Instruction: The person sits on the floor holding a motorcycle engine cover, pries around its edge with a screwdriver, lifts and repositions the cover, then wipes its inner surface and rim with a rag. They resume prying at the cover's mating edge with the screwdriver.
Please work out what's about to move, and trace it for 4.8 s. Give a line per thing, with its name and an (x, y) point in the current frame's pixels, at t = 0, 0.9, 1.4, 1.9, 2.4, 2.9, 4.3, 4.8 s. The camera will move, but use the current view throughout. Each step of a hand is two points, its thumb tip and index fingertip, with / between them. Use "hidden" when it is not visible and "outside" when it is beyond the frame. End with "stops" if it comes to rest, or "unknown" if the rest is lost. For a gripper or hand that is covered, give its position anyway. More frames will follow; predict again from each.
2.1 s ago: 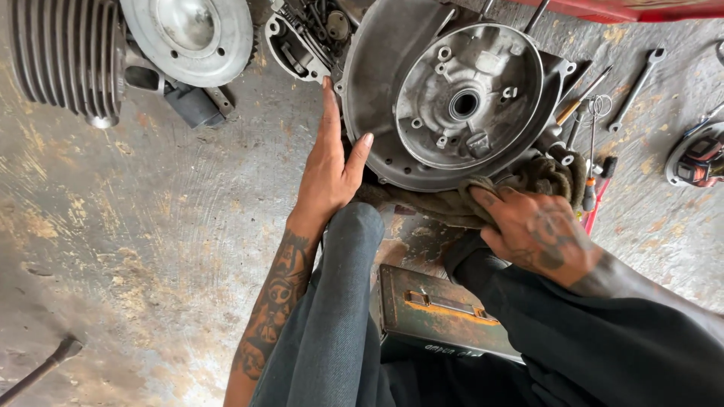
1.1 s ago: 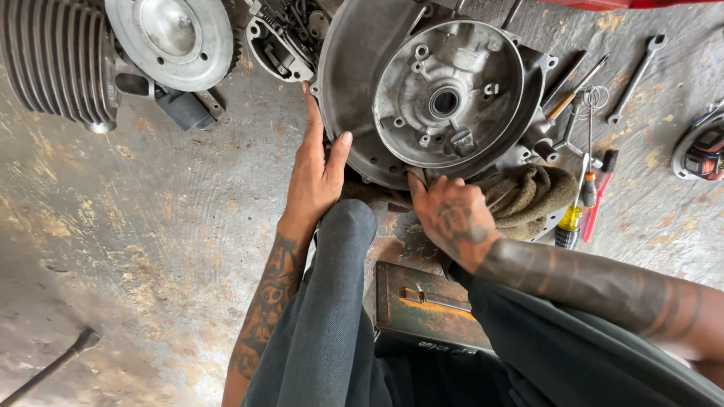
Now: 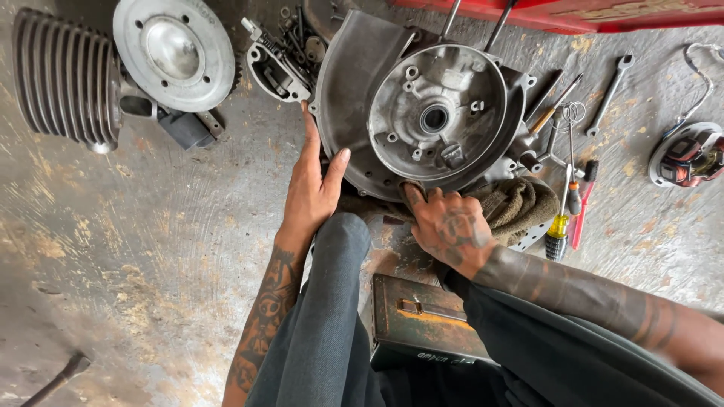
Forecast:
left hand: (345, 148)/(305, 101) (345, 134)/(310, 86) (318, 105)/(307, 110) (323, 113)/(328, 119) (292, 181)/(303, 194) (263, 167)/(266, 180) (429, 102)/(363, 175) (432, 126)/(360, 158)
right hand: (416, 228)/(415, 187) (575, 202)/(568, 173) (483, 121)/(507, 77) (492, 107)/(486, 111) (463, 193)/(465, 163) (483, 244)/(494, 176) (525, 256)/(517, 211) (515, 258)/(509, 196)

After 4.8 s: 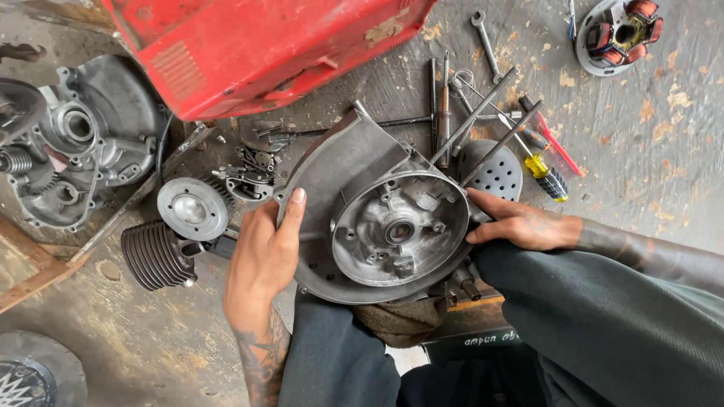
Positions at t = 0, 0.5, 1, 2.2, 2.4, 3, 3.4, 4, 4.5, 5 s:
screwdriver with black and orange handle: (516, 124) (516, 124) (516, 124) (493, 116) (508, 104) (460, 128) (619, 192) hidden outside outside
left hand: (296, 193)/(289, 226) (308, 188)/(303, 233) (316, 172)/(306, 197) (315, 195)/(318, 197) (307, 201)/(310, 202) (304, 206)/(309, 223) (327, 292)/(319, 269) unknown
right hand: (451, 240)/(450, 186) (441, 236)/(447, 187) (436, 210)/(439, 186) (503, 145)/(499, 111) (504, 134)/(495, 115) (444, 137)/(454, 159) (574, 166)/(528, 193) unknown

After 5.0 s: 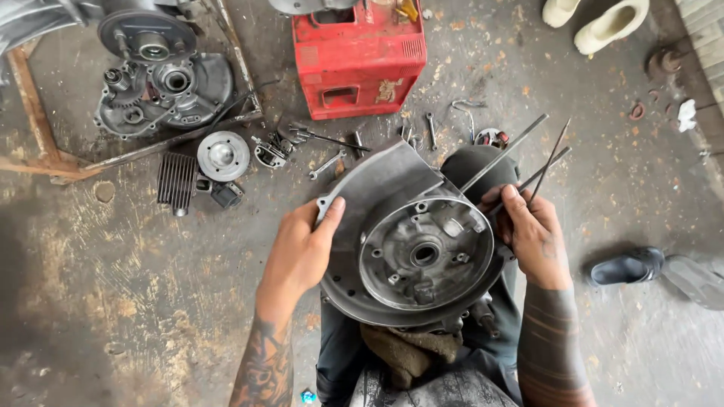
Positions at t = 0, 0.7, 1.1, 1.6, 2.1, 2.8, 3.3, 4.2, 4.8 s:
screwdriver with black and orange handle: (533, 194) (527, 194) (509, 223) (557, 161) (525, 192) (565, 122) (556, 165) (550, 173) (551, 172)
left hand: (340, 204)/(334, 238) (337, 244)/(306, 210) (446, 233)/(448, 196) (406, 185)/(406, 195) (408, 180)/(392, 139) (394, 216)/(366, 140) (397, 236)/(384, 136) (394, 231)/(367, 131) (395, 231)/(368, 132)
right hand: (507, 190)/(484, 199) (505, 222)/(491, 202) (511, 228)/(522, 217) (537, 164)/(517, 161) (477, 185)/(477, 179) (501, 160)/(490, 169) (467, 200)/(467, 200) (471, 197)/(470, 201) (472, 197)/(468, 201)

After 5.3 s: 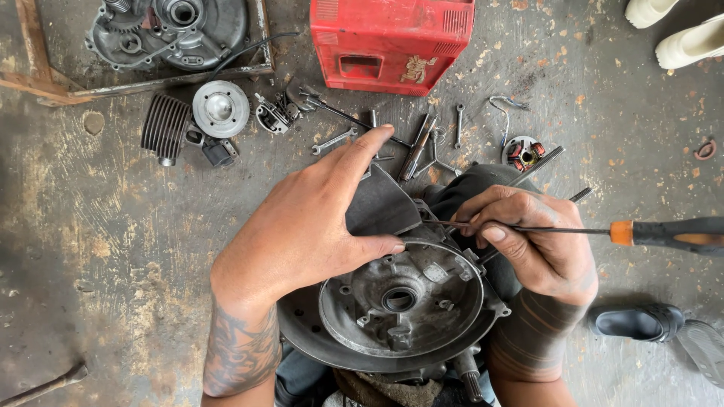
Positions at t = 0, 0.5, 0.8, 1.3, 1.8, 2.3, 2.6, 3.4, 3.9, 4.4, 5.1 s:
screwdriver with black and orange handle: (595, 232) (593, 228) (592, 227) (601, 243) (598, 225) (582, 235) (601, 231) (586, 238) (577, 247) (587, 244) (626, 235)
left hand: (388, 250)/(384, 128) (390, 250)/(386, 127) (392, 253)/(387, 129) (393, 254)/(389, 131) (394, 253)/(384, 130) (397, 254)/(391, 132) (399, 255)/(393, 132) (402, 258)/(399, 135) (403, 259)/(397, 136) stops
right hand: (484, 232)/(481, 234) (484, 229)/(486, 234) (479, 229)/(484, 232) (477, 241)/(481, 240) (483, 221)/(490, 225) (476, 224)/(476, 218) (483, 223)/(483, 219) (482, 223)/(484, 221) (476, 230)/(480, 226) (488, 228)/(489, 227) (506, 239)/(511, 246)

